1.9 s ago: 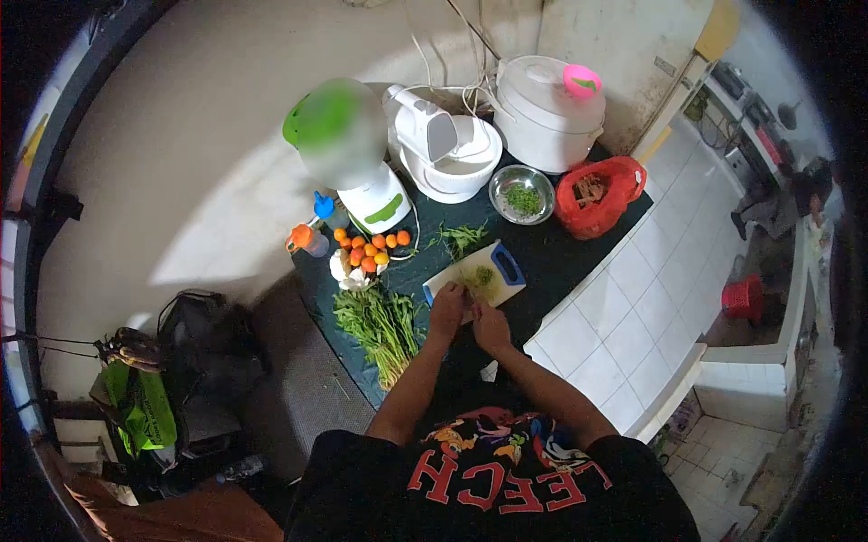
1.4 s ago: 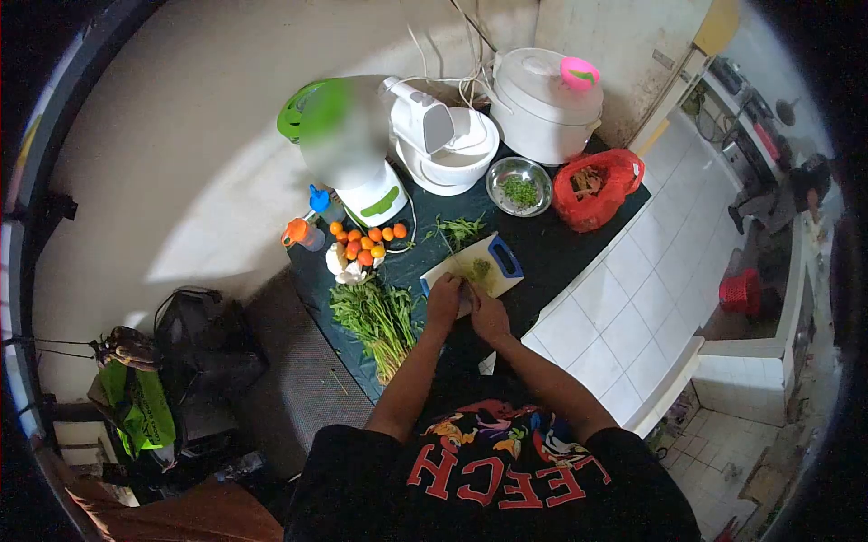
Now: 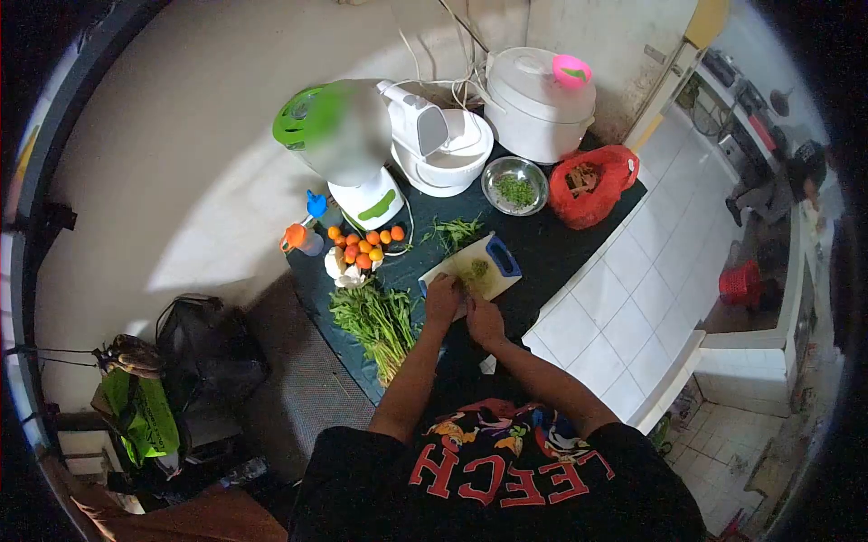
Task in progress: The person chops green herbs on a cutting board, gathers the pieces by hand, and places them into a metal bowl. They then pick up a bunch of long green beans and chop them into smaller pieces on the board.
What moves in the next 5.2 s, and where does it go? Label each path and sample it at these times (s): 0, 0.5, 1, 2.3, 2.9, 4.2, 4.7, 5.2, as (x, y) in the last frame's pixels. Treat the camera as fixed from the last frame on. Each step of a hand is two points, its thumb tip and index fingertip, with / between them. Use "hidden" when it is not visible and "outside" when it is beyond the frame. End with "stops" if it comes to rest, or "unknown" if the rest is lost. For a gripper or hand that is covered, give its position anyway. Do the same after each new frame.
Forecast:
left hand: (455, 279)/(457, 275) (456, 279)/(456, 278) (455, 287)/(455, 281) (458, 288)/(458, 281) (458, 287)/(456, 282) (454, 284)/(450, 282) (452, 284)/(448, 283) (455, 298)/(454, 291)

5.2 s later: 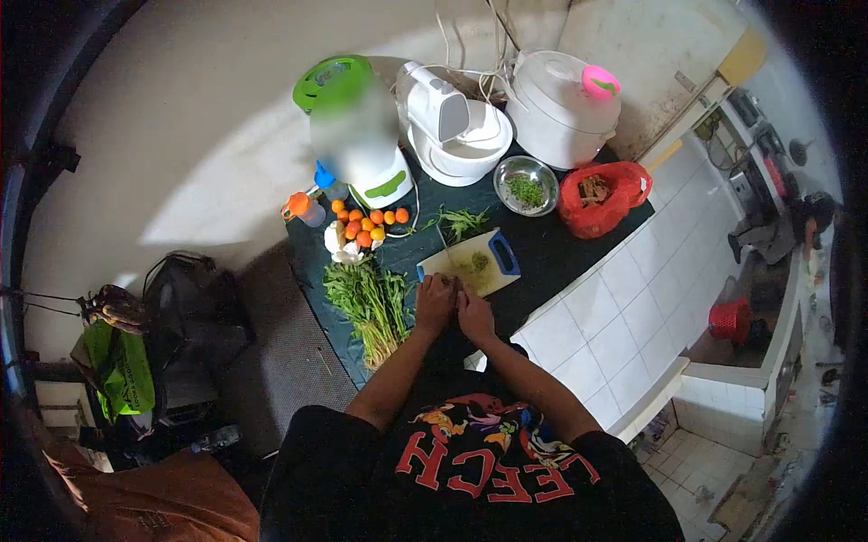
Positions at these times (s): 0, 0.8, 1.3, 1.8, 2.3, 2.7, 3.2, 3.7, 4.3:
large kitchen knife: (454, 272) (461, 265) (473, 259) (481, 270) (477, 285) (481, 289) stops
left hand: (452, 288)/(452, 281) (458, 287)/(460, 275) (447, 240)/(449, 231) (476, 279)/(489, 256) (447, 227)/(447, 219) (450, 210)/(449, 206) (449, 202)/(449, 201) (449, 209)/(451, 209) (449, 217)/(447, 207)
right hand: (460, 289)/(463, 279) (469, 288)/(472, 278) (488, 289)/(490, 272) (494, 294)/(495, 281) (499, 313)/(499, 298) (506, 318)/(506, 303) (504, 323)/(504, 309) stops

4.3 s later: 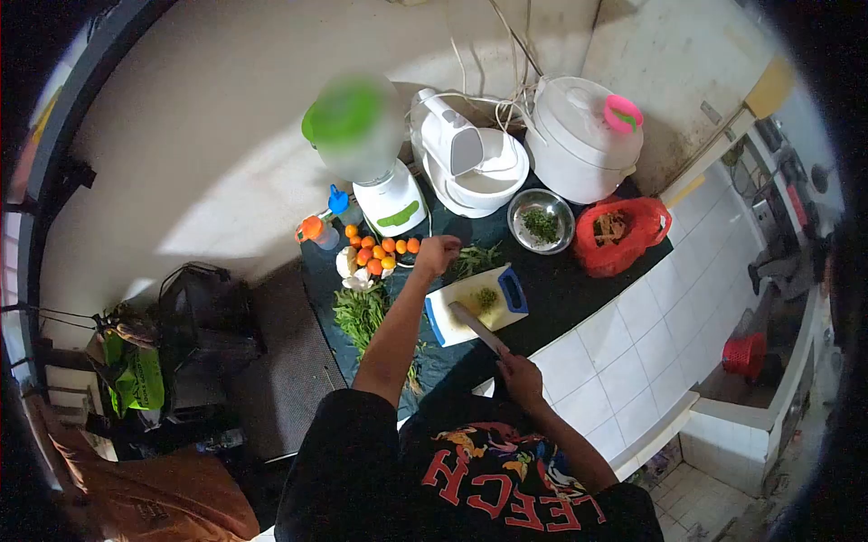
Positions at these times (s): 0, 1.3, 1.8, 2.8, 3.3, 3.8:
large kitchen knife: (480, 329) (479, 326) (477, 326) (473, 315) (468, 309) (456, 299)
small bunch of green herb stems: hidden hidden hidden (448, 276) (443, 304) (460, 298)
left hand: (459, 251)/(458, 240) (465, 249)/(467, 244) (465, 265)/(463, 258) (449, 269)/(455, 266) (437, 288)/(445, 293) (449, 299)/(458, 301)
right hand: (499, 361)/(500, 346) (499, 357)/(500, 343) (499, 357)/(499, 342) (494, 343)/(496, 328) (486, 344)/(489, 329) (483, 320)/(483, 309)

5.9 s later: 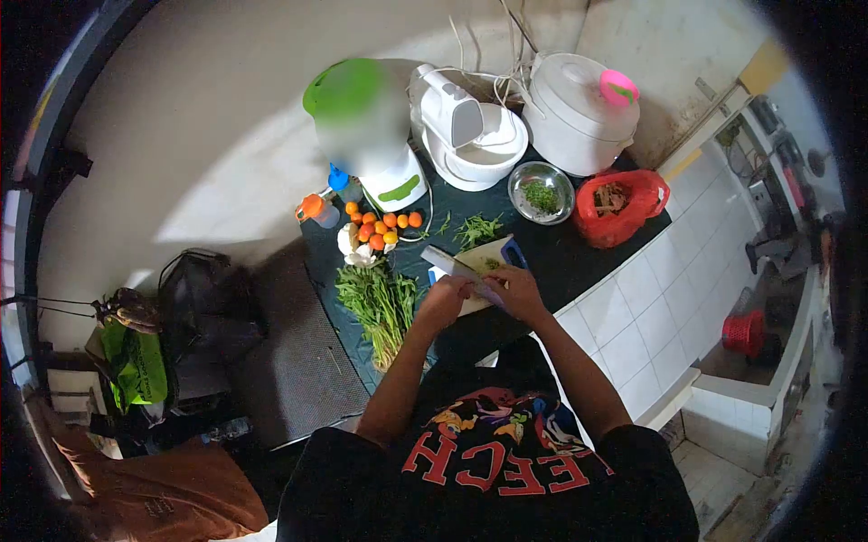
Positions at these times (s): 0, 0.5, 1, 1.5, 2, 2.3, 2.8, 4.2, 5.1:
large kitchen knife: (462, 272) (462, 272) (462, 272) (462, 272) (462, 272) (462, 272) (462, 272) (488, 292) (486, 289)
small bunch of green herb stems: (480, 278) (482, 277) (485, 277) (477, 271) (471, 271) (480, 270) (472, 292) (458, 287) (479, 279)
left hand: (469, 286)/(470, 279) (473, 290)/(473, 283) (476, 287)/(477, 283) (462, 260)/(475, 260) (462, 261)/(474, 258) (466, 269)/(472, 262) (470, 295)/(471, 292) (452, 287)/(449, 282) (477, 275)/(475, 270)
right hand: (486, 279)/(489, 272) (492, 275)/(494, 270) (495, 268)/(499, 261) (487, 274)/(493, 270) (476, 282)/(482, 279) (486, 271)/(487, 263) (479, 296)/(477, 289) (499, 317)/(507, 316) (500, 336)/(500, 309)

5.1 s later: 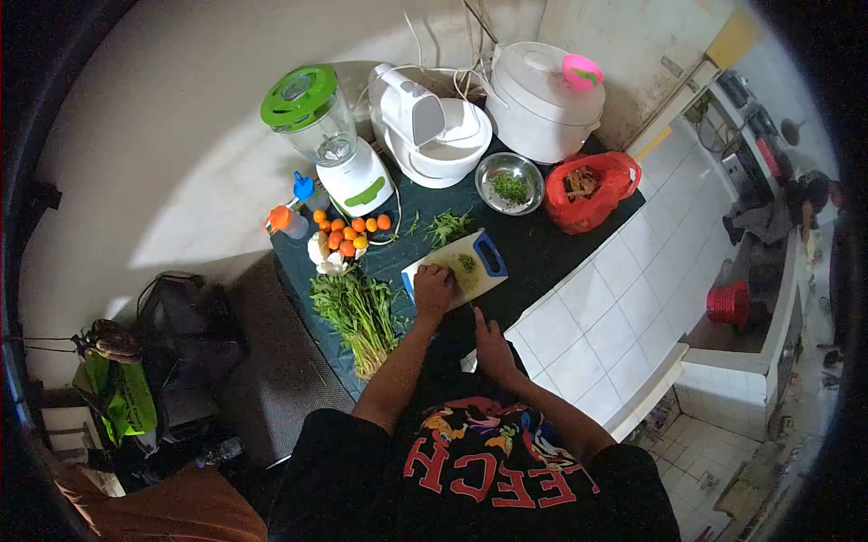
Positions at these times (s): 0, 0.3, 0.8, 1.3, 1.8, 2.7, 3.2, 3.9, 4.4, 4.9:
right hand: (480, 332)/(478, 305) (474, 320)/(475, 290) (467, 311)/(471, 285) (470, 313)/(470, 284) (463, 309)/(465, 288) (461, 315)/(463, 291) stops

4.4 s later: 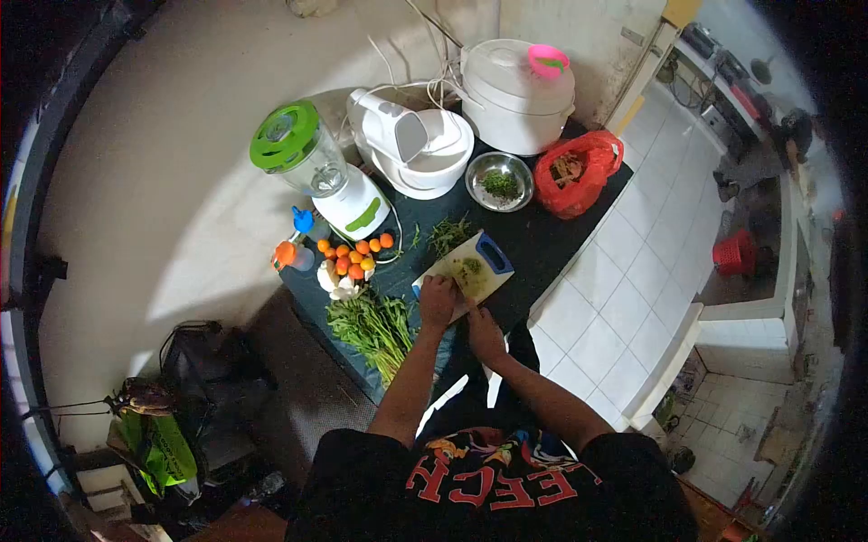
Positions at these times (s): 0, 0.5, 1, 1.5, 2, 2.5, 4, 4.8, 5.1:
right hand: (474, 320)/(472, 294) (470, 318)/(471, 297) (468, 314)/(470, 294) (468, 315)/(470, 294) (467, 314)/(468, 291) (465, 312)/(467, 292) (471, 307)/(469, 285) (463, 304)/(463, 285) (464, 310)/(465, 288)

